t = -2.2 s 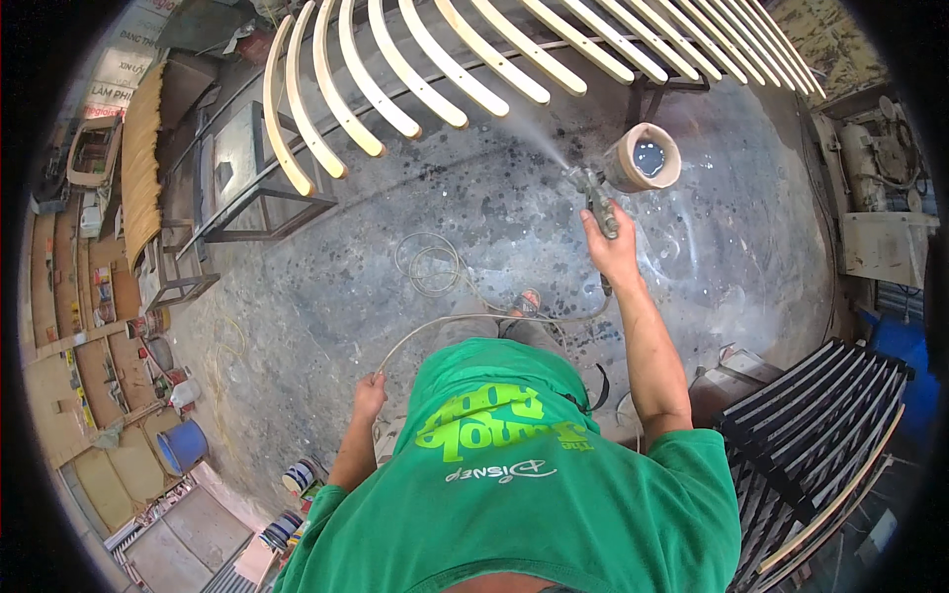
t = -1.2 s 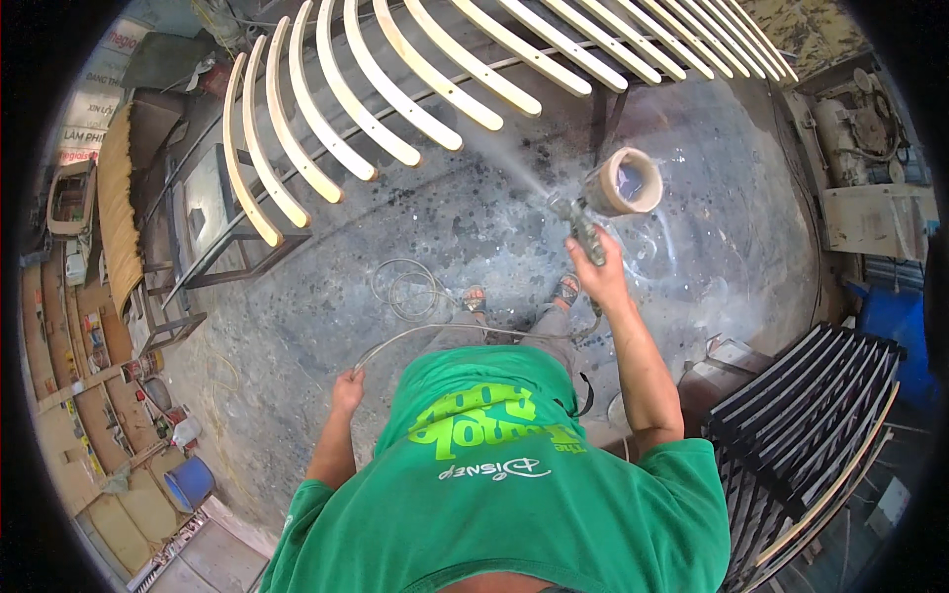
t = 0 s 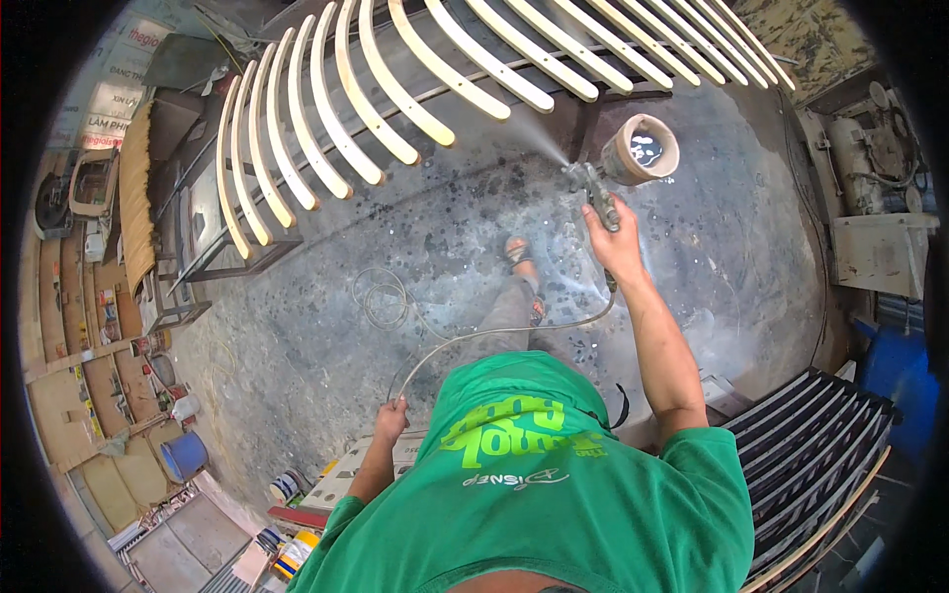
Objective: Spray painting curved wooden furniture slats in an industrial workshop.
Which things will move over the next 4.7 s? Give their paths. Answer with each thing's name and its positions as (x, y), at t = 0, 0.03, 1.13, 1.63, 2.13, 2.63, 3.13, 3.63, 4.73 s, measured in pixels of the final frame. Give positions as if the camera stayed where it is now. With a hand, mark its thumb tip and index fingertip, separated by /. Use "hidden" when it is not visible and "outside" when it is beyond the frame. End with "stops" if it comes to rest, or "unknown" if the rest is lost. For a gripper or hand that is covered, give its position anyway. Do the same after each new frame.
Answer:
paint spray gun with cup: (595, 184) (599, 183) (656, 187) (702, 148) (733, 137) (748, 165) (763, 158) (783, 144) (813, 146)
thin air hose: (472, 335) (473, 332) (536, 286) (574, 280) (609, 276) (637, 264) (648, 245) (662, 236) (721, 241)
left hand: (404, 397)/(406, 409) (404, 396)/(407, 408) (469, 337)/(468, 354) (526, 350)/(525, 367) (574, 346)/(573, 362) (605, 340)/(602, 357) (619, 305)/(617, 326) (638, 287)/(633, 308) (711, 299)/(709, 318)
right hand: (585, 210)/(594, 206) (588, 209)/(596, 205) (657, 203)/(661, 196) (704, 169)/(705, 163) (736, 160)/(737, 152) (752, 184)/(752, 174) (768, 177)/(766, 168) (786, 163)/(787, 157) (819, 162)/(819, 159)

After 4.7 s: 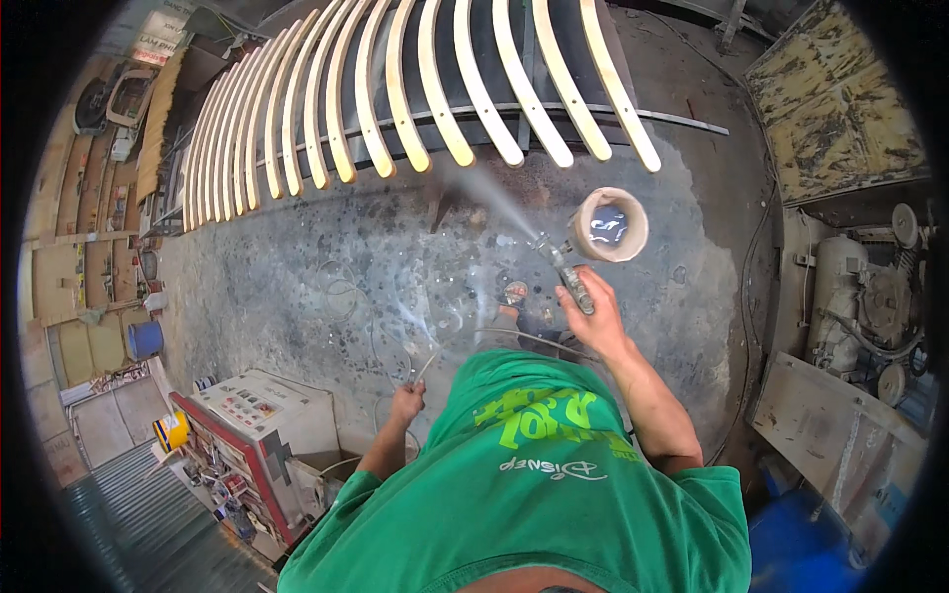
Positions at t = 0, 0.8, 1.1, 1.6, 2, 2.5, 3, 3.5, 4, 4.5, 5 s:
paint spray gun with cup: (564, 265) (643, 271) (673, 264) (703, 262) (719, 265) (761, 228) (767, 198) (808, 125) (769, 24) outside outside
thin air hose: (486, 331) (521, 336) (534, 321) (556, 312) (581, 303) (609, 291) (640, 303) (713, 222) (738, 133) (714, 89) (698, 85)
left hand: (423, 380)/(422, 395) (470, 395)/(471, 410) (482, 388)/(482, 403) (507, 369)/(505, 387) (536, 351)/(531, 371) (566, 343)/(560, 361) (629, 387)/(624, 407) (726, 349)/(719, 354) (761, 250)/(753, 255) (794, 157)/(789, 164) (761, 135)/(760, 142)
right hand: (561, 292)/(566, 287) (636, 297)/(642, 286) (665, 291)/(671, 280) (696, 288)/(702, 280) (721, 291)/(726, 283) (760, 256)/(763, 248) (779, 225)/(774, 210) (815, 143)/(810, 130) (782, 42)/(774, 36) outside outside

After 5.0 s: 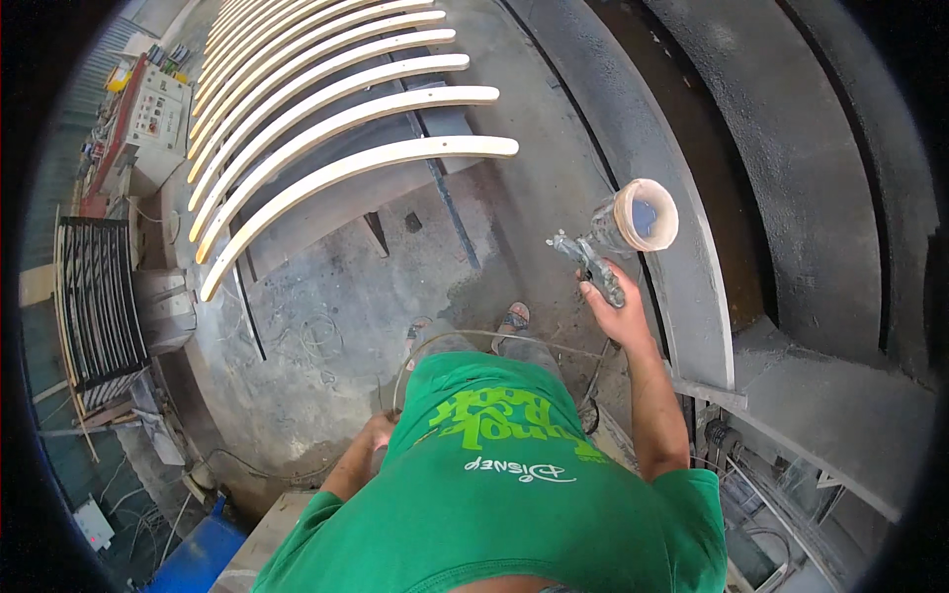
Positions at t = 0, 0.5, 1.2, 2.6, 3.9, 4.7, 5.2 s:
paint spray gun with cup: (590, 258) (626, 202) (630, 199) (626, 123) (616, 54) (568, 44) (583, 62)
thin air hose: (460, 332) (487, 309) (512, 301) (536, 283) (539, 223) (536, 229) (537, 220)
left hand: (406, 418)/(407, 418) (434, 413)/(432, 412) (505, 401)/(501, 405) (550, 378)/(547, 384) (567, 308)/(567, 319) (563, 324)/(566, 334) (574, 299)/(575, 308)
right hand: (584, 286)/(587, 273) (616, 225)/(620, 215) (635, 224)/(631, 214) (632, 143)/(628, 136) (637, 76)/(629, 66) (577, 62)/(573, 58) (595, 74)/(590, 71)

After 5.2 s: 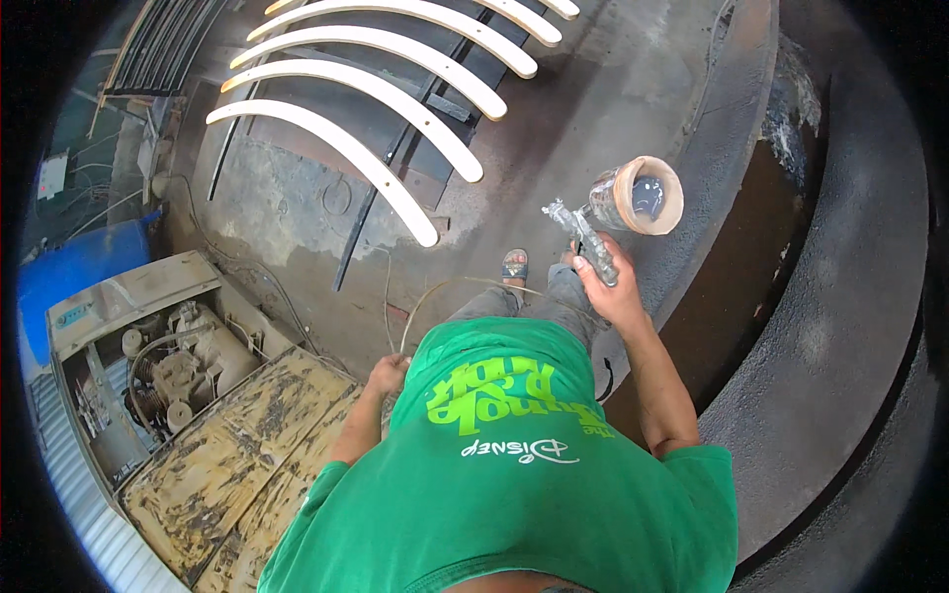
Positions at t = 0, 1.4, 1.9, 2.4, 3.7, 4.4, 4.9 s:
paint spray gun with cup: (587, 236) (647, 145) (665, 114) (671, 116) (678, 47) (697, 32) (705, 22)
thin air hose: (460, 280) (500, 266) (521, 248) (527, 234) (539, 196) (551, 191) (571, 160)
left hand: (409, 360)/(409, 364) (456, 362)/(454, 367) (478, 347)/(476, 355) (479, 333)/(476, 341) (480, 294)/(475, 293) (494, 286)/(487, 283) (536, 252)/(527, 252)
right hand: (579, 260)/(580, 251) (642, 166)/(649, 163) (657, 135)/(665, 134) (667, 133)/(667, 127) (672, 62)/(672, 59) (692, 47)/(693, 44) (704, 34)/(705, 33)

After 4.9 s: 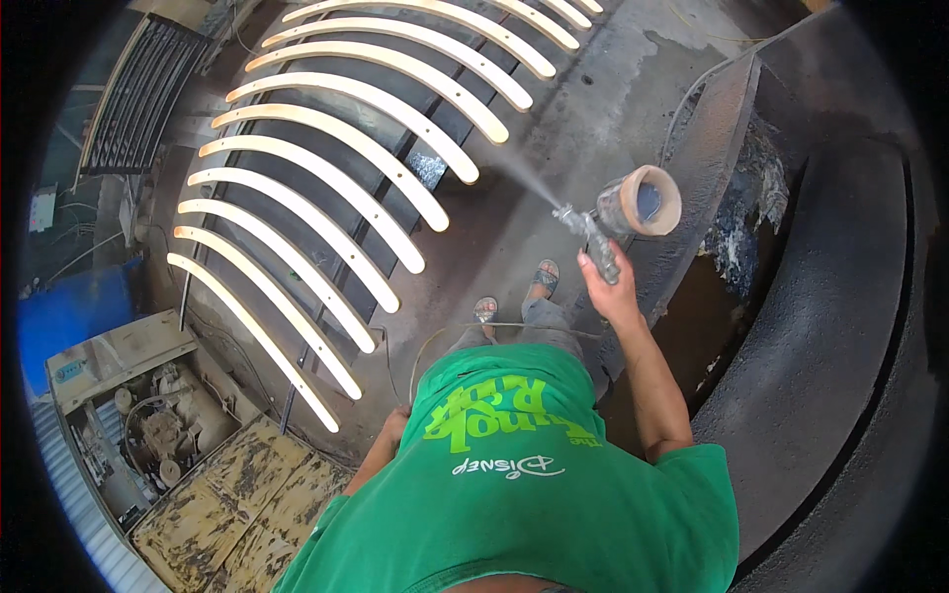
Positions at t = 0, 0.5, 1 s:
paint spray gun with cup: (593, 233) (631, 176) (640, 171)
thin air hose: (467, 326) (497, 296) (514, 267)
left hand: (423, 418)/(420, 412) (455, 400)/(453, 396) (456, 377)/(455, 378)
right hand: (582, 258)/(589, 249) (621, 198)/(628, 197) (634, 192)/(639, 185)

